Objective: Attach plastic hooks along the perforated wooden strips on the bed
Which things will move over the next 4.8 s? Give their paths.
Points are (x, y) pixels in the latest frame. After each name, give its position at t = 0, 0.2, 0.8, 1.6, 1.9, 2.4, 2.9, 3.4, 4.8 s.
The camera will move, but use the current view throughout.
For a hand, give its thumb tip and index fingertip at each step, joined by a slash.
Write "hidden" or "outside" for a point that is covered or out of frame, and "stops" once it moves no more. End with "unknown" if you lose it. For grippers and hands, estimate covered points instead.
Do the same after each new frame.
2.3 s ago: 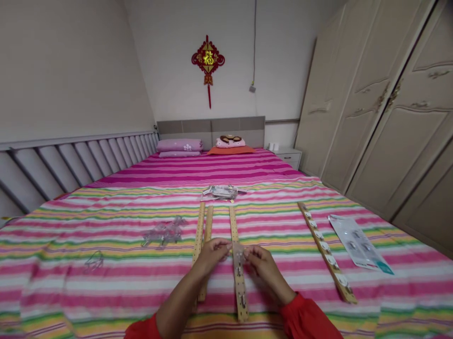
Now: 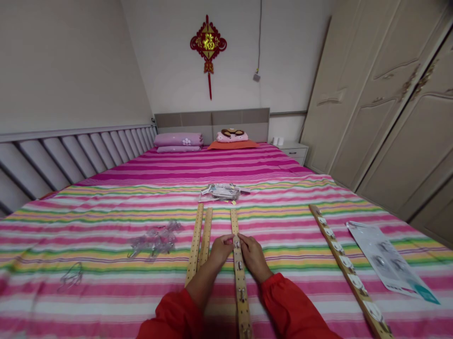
clear plastic hook: hidden hidden hidden hidden hidden (158, 260) (164, 260) (160, 269) (171, 262)
left hand: (236, 246)/(237, 235) (236, 246)/(237, 236) (215, 251)/(216, 245) (169, 243)/(167, 248) (164, 241)/(159, 254) (158, 253)/(159, 255) (156, 264)/(158, 258) (157, 267)/(158, 264) (137, 273)/(141, 264)
right hand: (241, 240)/(235, 234) (240, 241)/(235, 234) (247, 239)/(245, 234) (249, 240)/(246, 242) (249, 240)/(246, 243) (248, 236)/(249, 246) (176, 266)/(173, 268) (168, 264)/(166, 265) (177, 268)/(172, 279)

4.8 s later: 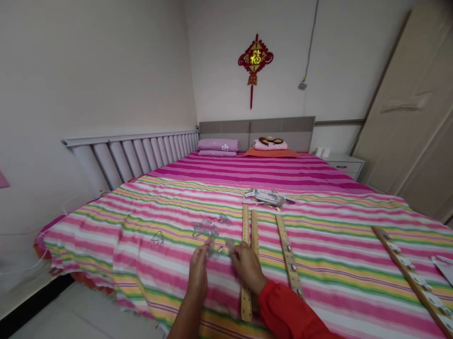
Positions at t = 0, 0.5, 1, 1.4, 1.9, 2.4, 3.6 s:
clear plastic hook: (230, 246) (231, 258) (265, 282) (294, 304) (304, 295) (315, 290) (285, 231)
left hand: (207, 246)/(209, 240) (224, 254)/(223, 252) (256, 269)/(255, 274) (280, 288)/(283, 296) (293, 291)/(295, 292) (303, 282)/(294, 277) (279, 229)/(280, 229)
right hand: (236, 252)/(232, 260) (244, 263)/(238, 259) (284, 294)/(266, 276) (312, 303)/(297, 285) (321, 305)/(314, 304) (328, 284)/(322, 290) (289, 228)/(290, 231)

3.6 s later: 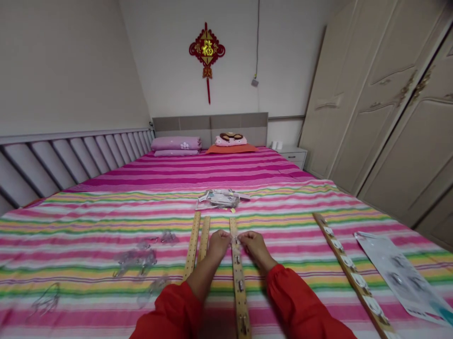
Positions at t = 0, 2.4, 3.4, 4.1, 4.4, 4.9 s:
perforated wooden strip: (239, 278) outside outside stops
clear plastic hook: (236, 239) (239, 266) stops
clear plastic hook: hidden (159, 293) (157, 296) (160, 305) (180, 315) (208, 325)
clear plastic hook: hidden hidden (163, 286) (166, 283) (167, 289) (176, 292)
left hand: (230, 238)/(231, 239) (247, 321)/(237, 300) (153, 294)/(156, 302) (156, 288)/(155, 295) (156, 296)/(160, 294) (158, 301)/(169, 287)
right hand: (239, 236)/(241, 239) (260, 321)/(256, 311) (168, 312)/(166, 309) (181, 302)/(175, 311) (191, 308)/(198, 319) (226, 328)/outside

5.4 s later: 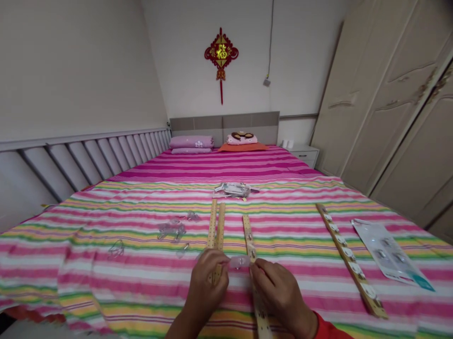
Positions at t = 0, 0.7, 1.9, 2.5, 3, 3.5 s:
clear plastic hook: (239, 263) (250, 268) (250, 222) (247, 221) stops
left hand: (224, 266)/(230, 263) (243, 270)/(239, 267) (240, 223)/(243, 221) (241, 221)/(246, 216) stops
right hand: (258, 272)/(249, 266) (263, 258)/(259, 255) (254, 218)/(259, 225) (248, 217)/(252, 221) stops

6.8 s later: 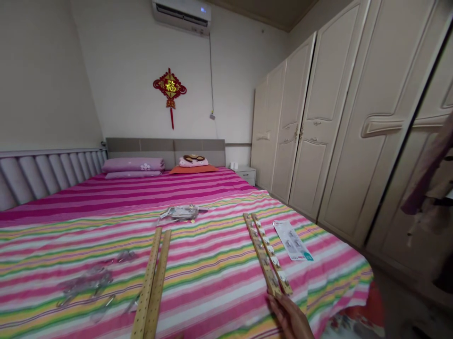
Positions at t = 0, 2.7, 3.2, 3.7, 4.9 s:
perforated wooden strip: (159, 281) hidden hidden (188, 289) (186, 288)
clear plastic hook: (133, 305) (133, 305) (130, 310) (143, 298) (203, 338)

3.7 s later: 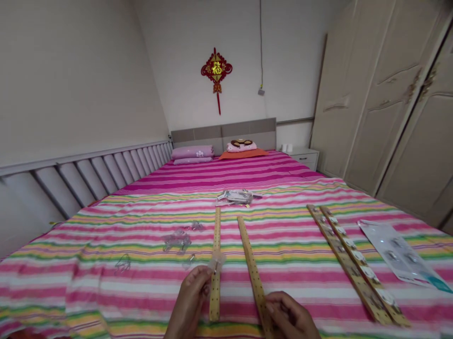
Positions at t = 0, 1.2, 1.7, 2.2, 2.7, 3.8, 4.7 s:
clear plastic hook: (217, 264) (276, 319) (268, 315) (268, 319) (267, 321) (255, 314) (255, 313)
left hand: (212, 268)/(209, 276) (252, 300)/(252, 295) (258, 308)/(260, 318) (264, 300)/(266, 318) (265, 302)/(268, 319) (252, 286)/(258, 308) (188, 267)/(185, 262)
right hand: (269, 301)/(264, 303) (281, 312)/(284, 323) (272, 307)/(276, 316) (269, 306)/(272, 314) (268, 304)/(275, 315) (251, 290)/(261, 308) (276, 302)/(281, 319)

